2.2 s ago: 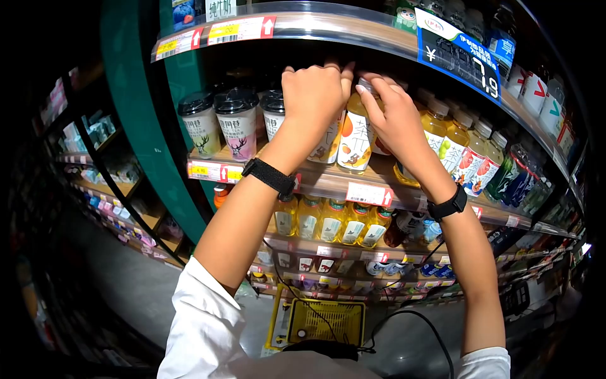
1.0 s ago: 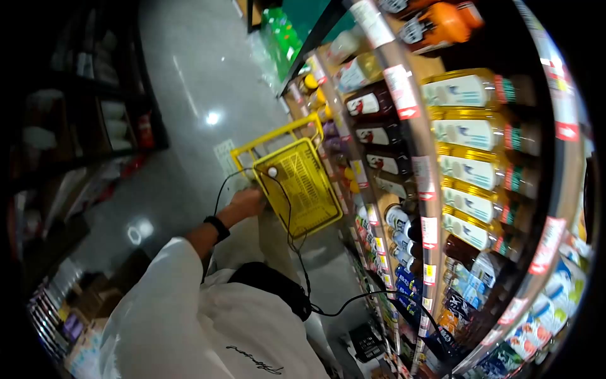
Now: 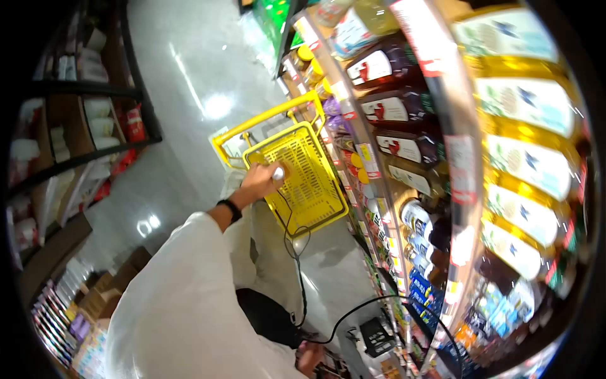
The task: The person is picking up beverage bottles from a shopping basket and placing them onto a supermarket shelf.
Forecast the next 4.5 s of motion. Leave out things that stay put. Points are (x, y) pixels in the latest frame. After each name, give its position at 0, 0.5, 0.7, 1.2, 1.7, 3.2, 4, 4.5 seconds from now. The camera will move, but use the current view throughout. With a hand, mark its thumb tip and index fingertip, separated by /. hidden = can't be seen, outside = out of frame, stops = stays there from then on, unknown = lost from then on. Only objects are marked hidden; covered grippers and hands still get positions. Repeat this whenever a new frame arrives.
amber tea bottle with red and white label: (278, 172) outside hidden hidden hidden hidden hidden hidden
barley tea bottle with light blue label: (498, 323) (498, 323) (498, 323) hidden hidden hidden (488, 341) (474, 338)
right hand: (312, 340)/(307, 340) outside/(490, 367) unknown

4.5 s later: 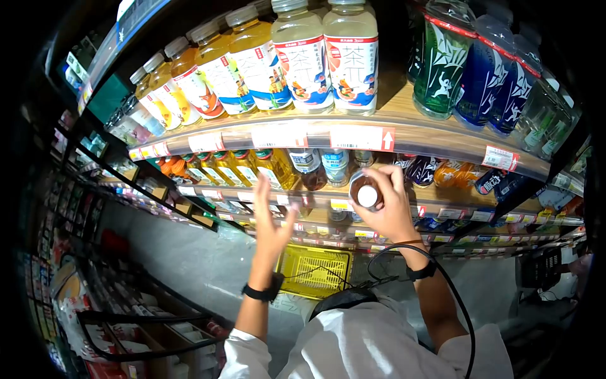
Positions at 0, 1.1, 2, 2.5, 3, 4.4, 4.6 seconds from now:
barley tea bottle with light blue label: (365, 191) (356, 272) (340, 274) (340, 258) (338, 275) (332, 290) (332, 289)
left hand: (294, 203)/(268, 175) (355, 300)/(353, 286) (327, 298)/(337, 285) (322, 286)/(314, 282) (319, 305)/(313, 295) (315, 298)/(313, 294) (315, 298)/(313, 294)
right hand: (354, 201)/(366, 169) (364, 239)/(362, 230) (332, 267)/(333, 239) (333, 264)/(339, 244) (329, 276)/(336, 264) (329, 291)/(329, 283) (330, 292)/(330, 284)

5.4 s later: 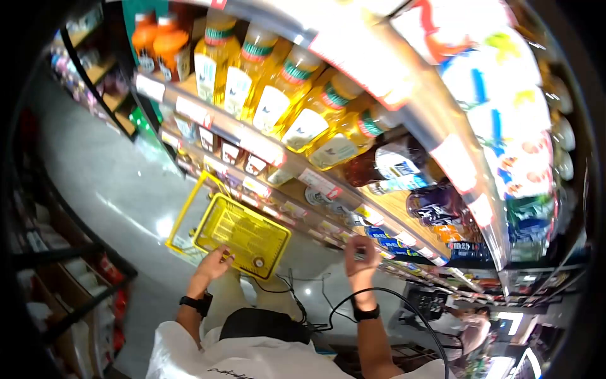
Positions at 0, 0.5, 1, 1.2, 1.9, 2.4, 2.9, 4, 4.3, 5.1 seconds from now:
barley tea bottle with light blue label: (398, 184) (405, 184) (396, 254) (334, 258) (272, 244) (264, 248) stops
dark oolong tea bottle with white label: (383, 163) (383, 163) (383, 163) (383, 163) (383, 163) hidden hidden (381, 224) (326, 249) (269, 234)
left hand: (233, 256)/(229, 250) (242, 258)/(237, 250) (288, 289)/(292, 246) (304, 305)/(316, 264) (227, 285)/(215, 275) (230, 316)/(222, 310) (213, 292)/(207, 286) (286, 274)/(275, 248) (325, 295)/(313, 245) (216, 290)/(210, 288)
right hand: (349, 239)/(353, 239) (406, 180)/(422, 181) (397, 262)/(433, 243) (347, 267)/(370, 234) (271, 249)/(280, 244) (261, 250)/(264, 244) (258, 253)/(263, 243) (360, 233)/(417, 220) (328, 278)/(352, 232) (268, 235)/(270, 227)

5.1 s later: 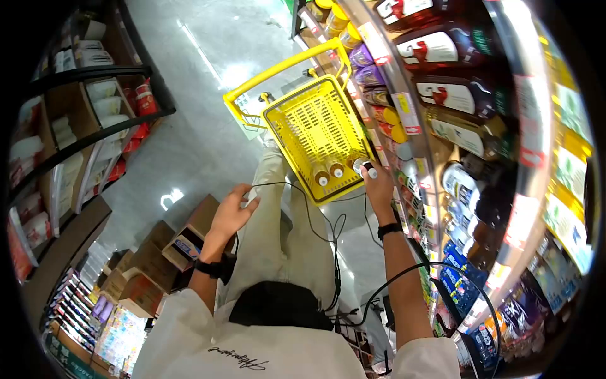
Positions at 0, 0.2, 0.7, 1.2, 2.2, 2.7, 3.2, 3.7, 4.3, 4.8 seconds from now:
dark oolong tea bottle with white label: (362, 166) (352, 159) (348, 158) (352, 164) stops
yellow jasmine tea bottle with green neck band: (579, 230) (579, 230) (579, 230) (579, 230) hidden hidden (360, 283) (352, 159) (343, 149) (343, 148)
left hand: (258, 198)/(251, 186) (246, 189)/(240, 183) (254, 173)/(250, 163) (296, 201)/(289, 183) (284, 155)/(288, 121) (365, 230)/(404, 199) (324, 291)/(353, 257) (275, 170)/(275, 171) (259, 156)/(260, 157) (251, 131)/(251, 126)
right hand: (362, 168)/(370, 160) (351, 159)/(359, 151) (345, 163)/(359, 155) (365, 230)/(375, 219) unknown

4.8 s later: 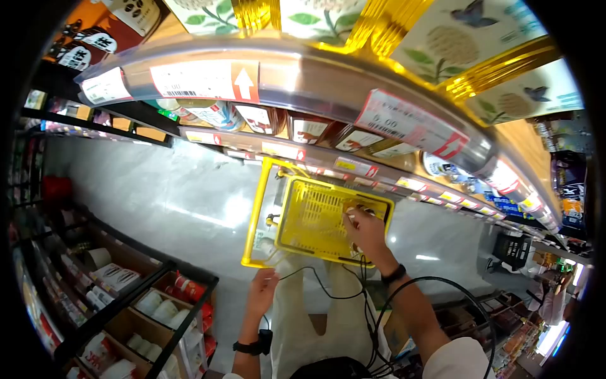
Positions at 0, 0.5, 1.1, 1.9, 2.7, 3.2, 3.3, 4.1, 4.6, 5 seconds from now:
yellow jasmine tea bottle with green neck band: (516, 95) (489, 43) (528, 100) (366, 265) (347, 227) stops
yellow jasmine tea bottle with green neck band: (454, 43) (454, 43) (454, 43) (454, 43) (454, 43) (454, 43) (454, 43) (454, 43) (454, 43) outside
left hand: (277, 274)/(274, 270) (293, 266)/(293, 260) (296, 274)/(298, 269) (328, 251)/(344, 248) (322, 227)/(334, 237) (304, 239)/(321, 241) (302, 239)/(319, 241) (329, 243)/(325, 224) unknown
right hand: (344, 218)/(350, 214) (503, 105)/(541, 67) (504, 120)/(555, 101) (347, 279)/(354, 250) (344, 230)/(353, 225) (342, 224)/(354, 227) (342, 226)/(354, 227) (417, 266)/(419, 271) (422, 297)/(420, 298) (427, 288)/(425, 288)

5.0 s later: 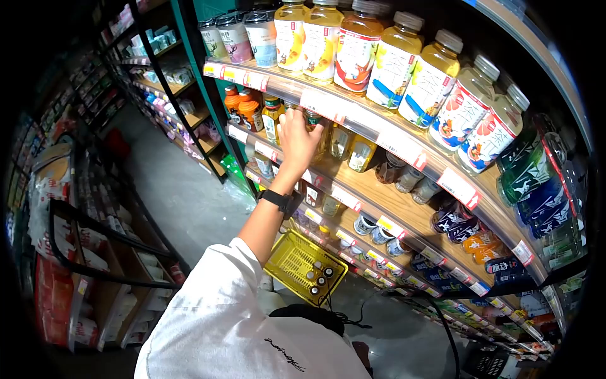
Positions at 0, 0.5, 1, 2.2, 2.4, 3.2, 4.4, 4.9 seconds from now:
yellow jasmine tea bottle with green neck band: (315, 130) (302, 157) (333, 235) (356, 302) (340, 307) (299, 278) stops
left hand: (320, 121)/(304, 112) (307, 159)/(292, 148) (339, 239)/(328, 218) (340, 312)/(346, 299) (326, 311)/(331, 303) (256, 298)/(258, 301) (252, 270)/(251, 269) (290, 136)/(275, 118)
right hand: (356, 338)/(355, 340) (369, 336)/(367, 337) (409, 287)/(415, 278) (369, 304)/(367, 281) (377, 291)/(370, 288) (297, 279)/(306, 276) (304, 309)/(309, 314) (318, 355)/(316, 357)

